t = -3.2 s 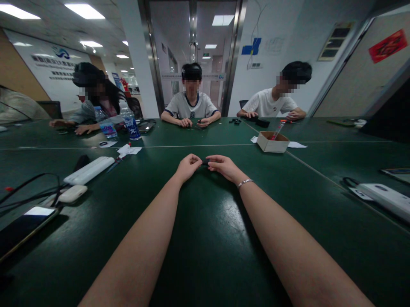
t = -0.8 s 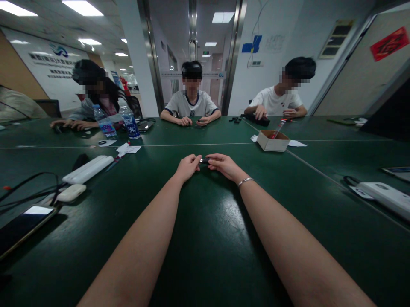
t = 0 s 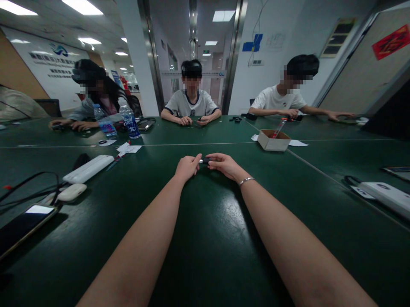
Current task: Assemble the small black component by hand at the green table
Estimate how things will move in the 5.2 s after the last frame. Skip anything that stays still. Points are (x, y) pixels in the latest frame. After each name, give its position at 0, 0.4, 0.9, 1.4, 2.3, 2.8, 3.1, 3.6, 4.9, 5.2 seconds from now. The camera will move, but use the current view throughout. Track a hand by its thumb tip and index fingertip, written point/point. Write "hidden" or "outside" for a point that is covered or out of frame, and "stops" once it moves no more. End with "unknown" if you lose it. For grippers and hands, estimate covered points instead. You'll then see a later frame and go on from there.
left hand: (201, 154)/(198, 169) (204, 158)/(200, 164) (204, 159)/(202, 158) (200, 157)/(202, 158) (200, 158)/(202, 158) (202, 160)/(203, 157) (201, 159)/(203, 158) (200, 160)/(203, 158) (202, 164)/(203, 157) (201, 165)/(203, 156)

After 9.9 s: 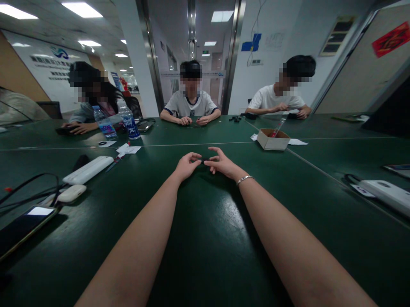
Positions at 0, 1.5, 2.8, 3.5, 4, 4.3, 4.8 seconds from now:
right hand: (204, 163)/(207, 150) (206, 166)/(204, 157) stops

